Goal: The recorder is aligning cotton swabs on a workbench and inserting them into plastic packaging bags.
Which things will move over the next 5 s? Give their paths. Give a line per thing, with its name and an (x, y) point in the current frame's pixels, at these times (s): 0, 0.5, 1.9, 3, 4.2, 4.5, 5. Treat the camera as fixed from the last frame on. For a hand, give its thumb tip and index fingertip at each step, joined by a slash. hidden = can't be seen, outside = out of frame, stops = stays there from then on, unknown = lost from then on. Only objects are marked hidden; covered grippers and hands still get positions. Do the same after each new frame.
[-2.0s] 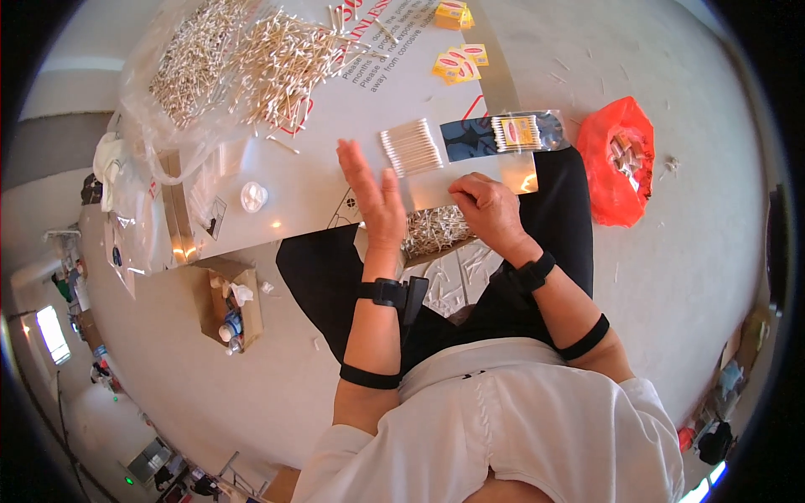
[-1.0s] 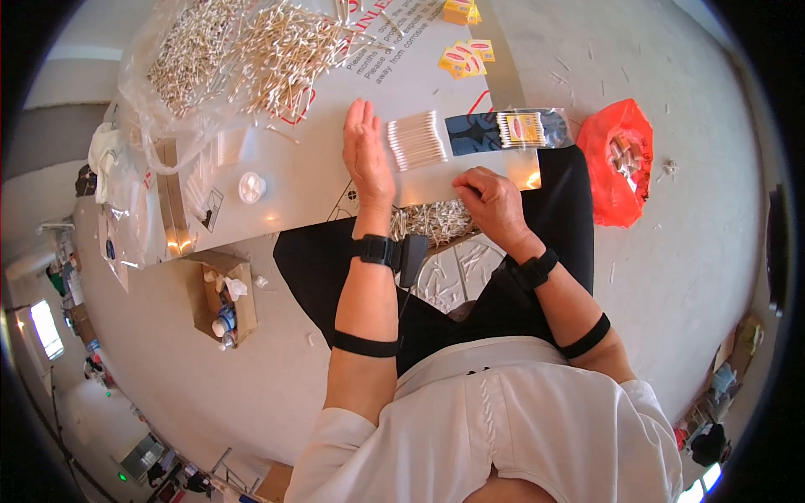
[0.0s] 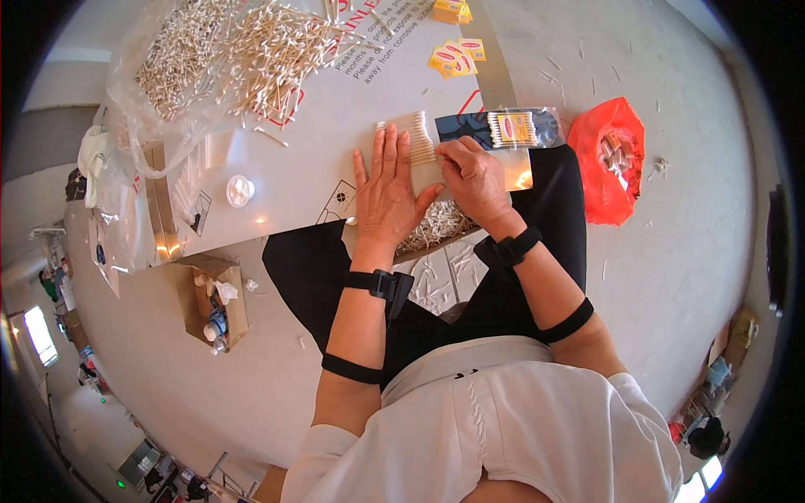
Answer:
row of wooden cotton swabs: (406, 141) (407, 141) (407, 144) (409, 144) (412, 152) (429, 146) (465, 135)
right hand: (445, 160)/(442, 154) (443, 162)/(439, 154) (437, 153)/(433, 143) (434, 137)/(429, 128) (440, 166)/(428, 129) (468, 161)/(465, 122) (493, 151)/(482, 109)

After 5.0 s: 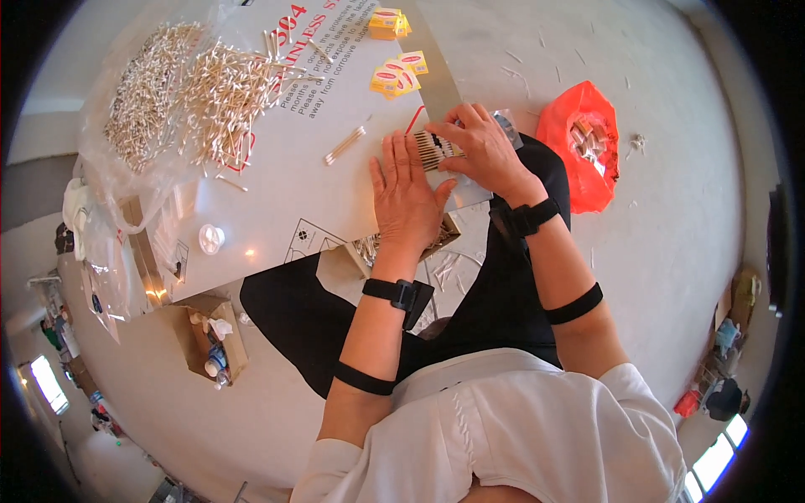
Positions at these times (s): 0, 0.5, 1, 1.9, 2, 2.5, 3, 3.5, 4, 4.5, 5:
clear swab bag with yellow label and dark guide sheet: (463, 141) (448, 143) (445, 143) (454, 144) (453, 143) (459, 143) (455, 146) stops
row of wooden cotton swabs: (418, 153) (421, 151) (428, 145) (433, 148) (432, 147) (442, 145) hidden hidden hidden hidden hidden
small bunch of a few cotton swabs: (345, 145) (345, 145) (345, 145) (345, 145) (345, 145) (345, 145) (345, 145) (345, 145) (338, 176) (336, 185) (334, 200)
row of wooden cotton swabs: hidden hidden hidden hidden hidden hidden hidden hidden (249, 143) (291, 152) (291, 149)
left hand: (448, 182)/(407, 135) (449, 183)/(407, 135) (471, 175)/(429, 130) (397, 128)/(390, 103) (394, 127)/(388, 103) (406, 125)/(399, 100) (427, 118)/(424, 95) (261, 176)/(238, 169) (263, 156)/(251, 152) (281, 199)/(271, 174) (285, 166)/(273, 160)
right hand: (449, 164)/(431, 124) (451, 156)/(467, 106) (452, 162)/(462, 109) (484, 115)/(468, 114) (483, 114)/(467, 115) (480, 117)/(464, 118) (486, 118)/(470, 117) (403, 147)/(396, 122) (358, 169)/(356, 165) (356, 178)/(355, 172) (349, 196)/(348, 192)

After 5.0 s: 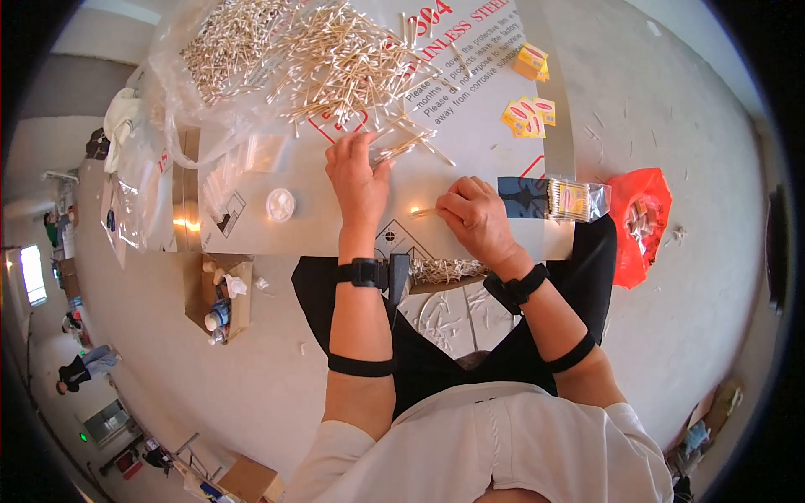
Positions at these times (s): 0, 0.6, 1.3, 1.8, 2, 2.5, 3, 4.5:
row of wooden cotton swabs: (402, 143) (439, 180) (429, 186) (431, 183) (431, 183) (431, 183) (431, 183) (428, 175)
left hand: (386, 157)/(378, 148) (456, 208)/(438, 170) (422, 216)/(391, 179) (401, 215)/(371, 186) (373, 214)/(358, 192) (339, 218)/(336, 212) (369, 225)/(365, 217) (369, 180)/(365, 170)
right hand: (444, 212)/(446, 207) (455, 156)/(459, 146) (440, 162)/(441, 157) (451, 148)/(451, 150) (465, 149)/(466, 151) (419, 144)/(423, 139) (461, 258)/(461, 252) (441, 106)/(434, 109)

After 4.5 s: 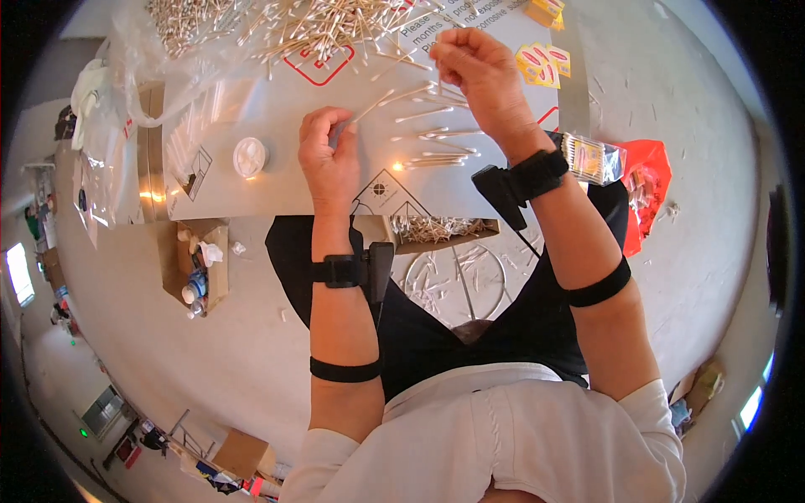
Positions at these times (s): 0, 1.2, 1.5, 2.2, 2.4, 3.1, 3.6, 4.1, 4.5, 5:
row of wooden cotton swabs: (421, 119) (433, 121) (431, 117) (427, 140) (425, 135) (438, 137) (442, 139) (449, 146) stops
left hand: (351, 128)/(346, 116) (384, 107)/(388, 100) (395, 126)/(380, 93) (406, 139)/(389, 108) (408, 141)/(392, 106) (400, 56)/(400, 52) (463, 161)/(437, 99) (458, 148)/(416, 97) (399, 120)/(389, 85) (377, 120)/(381, 85)
right hand: (441, 41)/(432, 45) (472, 141)/(479, 140) (473, 109)/(479, 83) (408, 68)/(406, 62) (435, 88)/(437, 86) (482, 193)/(494, 159) (489, 161)/(499, 141) (513, 139)/(510, 109) (489, 114)/(480, 88) (501, 108)/(482, 85)

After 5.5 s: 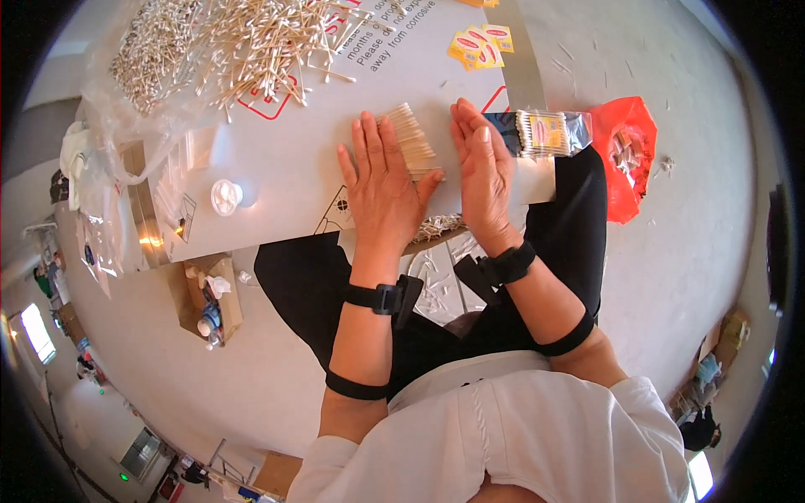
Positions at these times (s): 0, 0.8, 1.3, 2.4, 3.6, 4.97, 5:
left hand: (439, 175)/(386, 123) (441, 187)/(403, 126) (356, 117)/(328, 89) (426, 179)/(378, 131) (383, 177)/(360, 145) (394, 140)/(402, 107) (395, 142)/(404, 109)
right hand: (485, 128)/(461, 105) (476, 115)/(453, 93) (449, 95)/(436, 70) (490, 133)/(470, 108) (426, 131)/(431, 129) (441, 186)/(427, 174) (440, 185)/(427, 173)

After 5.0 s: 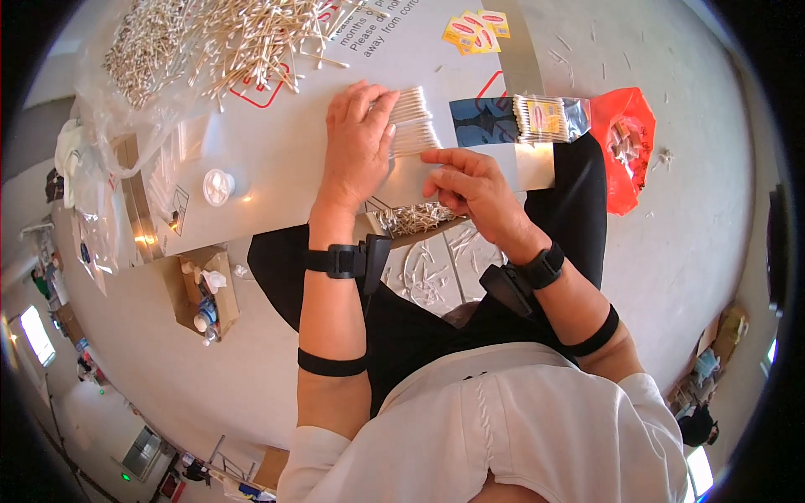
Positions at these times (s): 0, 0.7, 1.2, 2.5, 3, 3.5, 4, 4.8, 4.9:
row of wooden cotton swabs: (405, 123) (403, 125) (438, 121) (448, 117) stops
left hand: (388, 127)/(397, 93) (348, 104)/(333, 77) (403, 93)/(390, 66) unknown
right hand: (435, 170)/(421, 158) (437, 90)/(431, 64) (474, 84)/(457, 62) (494, 142)/(491, 135) (491, 144)/(489, 137) (492, 143)/(487, 135) (488, 140)/(483, 132) (486, 133)/(480, 118) (487, 131)/(481, 115)

